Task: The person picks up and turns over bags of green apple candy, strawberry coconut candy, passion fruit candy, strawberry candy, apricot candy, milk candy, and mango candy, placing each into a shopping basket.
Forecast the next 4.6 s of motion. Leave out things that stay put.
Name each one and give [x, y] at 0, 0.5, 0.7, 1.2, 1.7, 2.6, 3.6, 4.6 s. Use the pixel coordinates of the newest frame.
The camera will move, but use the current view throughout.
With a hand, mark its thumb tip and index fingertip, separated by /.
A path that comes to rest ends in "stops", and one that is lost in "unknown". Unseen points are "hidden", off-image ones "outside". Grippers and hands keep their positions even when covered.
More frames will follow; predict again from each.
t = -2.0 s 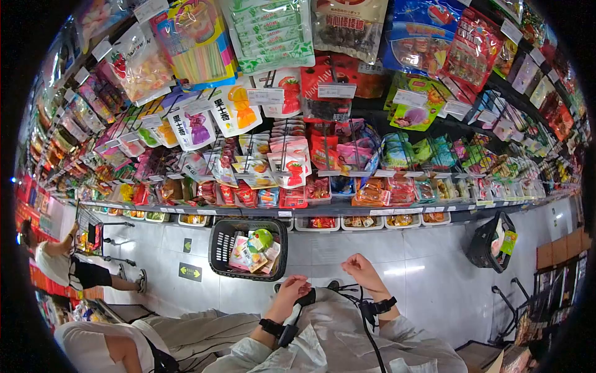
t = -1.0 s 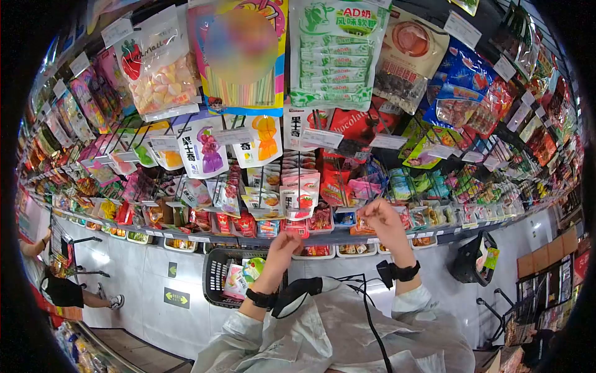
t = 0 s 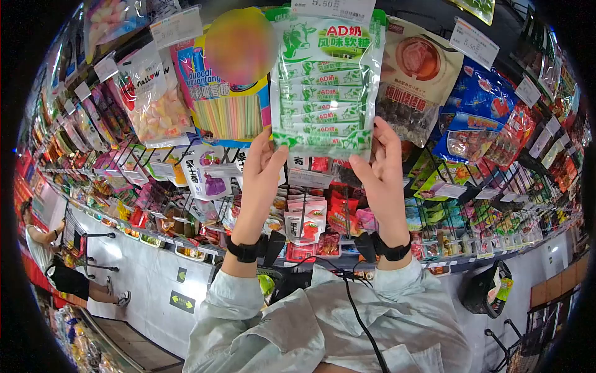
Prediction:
green and white AD milk candy bag: [325, 82] [327, 95] [337, 108] [348, 138] [346, 252] [340, 324] [308, 316] [253, 292]
left hand: [284, 148]/[274, 131] [279, 165]/[275, 153] [276, 182]/[272, 169] [273, 224]/[269, 213] [291, 301]/[294, 284] [359, 365]/[357, 354] [276, 359]/[282, 353] [202, 316]/[214, 319]
right hand: [353, 158]/[376, 121] [371, 168]/[385, 132] [377, 187]/[398, 148] [362, 238]/[384, 197] [335, 299]/[337, 286] [381, 340]/[375, 335] [309, 353]/[310, 337] [238, 302]/[238, 289]

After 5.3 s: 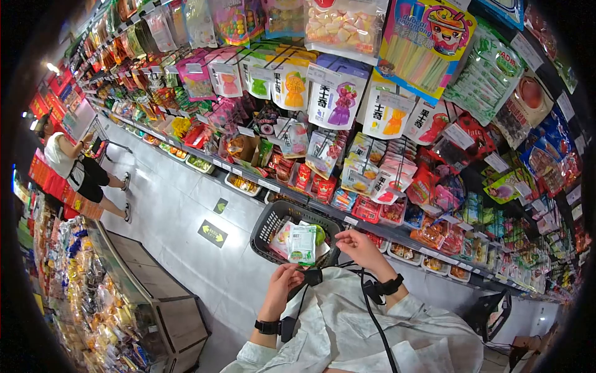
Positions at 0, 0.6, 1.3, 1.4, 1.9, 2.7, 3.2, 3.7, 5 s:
white and yellow mango candy bag: [386, 112] [386, 112] [386, 112] [386, 112] [386, 112] [386, 112] [386, 112] [386, 112] [344, 182]
left hand: [292, 268]/[297, 266] [302, 286]/[306, 285] [411, 318]/[413, 316] [416, 319]/[416, 317] [391, 320]/[392, 317] [288, 312]/[293, 309] [303, 269]/[306, 269] [354, 164]/[351, 160] [334, 224]/[341, 215]
right hand: [339, 245]/[338, 239] [364, 293]/[364, 286] [431, 311]/[429, 305] [432, 312]/[430, 306] [413, 309]/[411, 302] [353, 293]/[352, 285] [364, 237]/[362, 231] [394, 151]/[400, 140] [380, 211]/[379, 214]

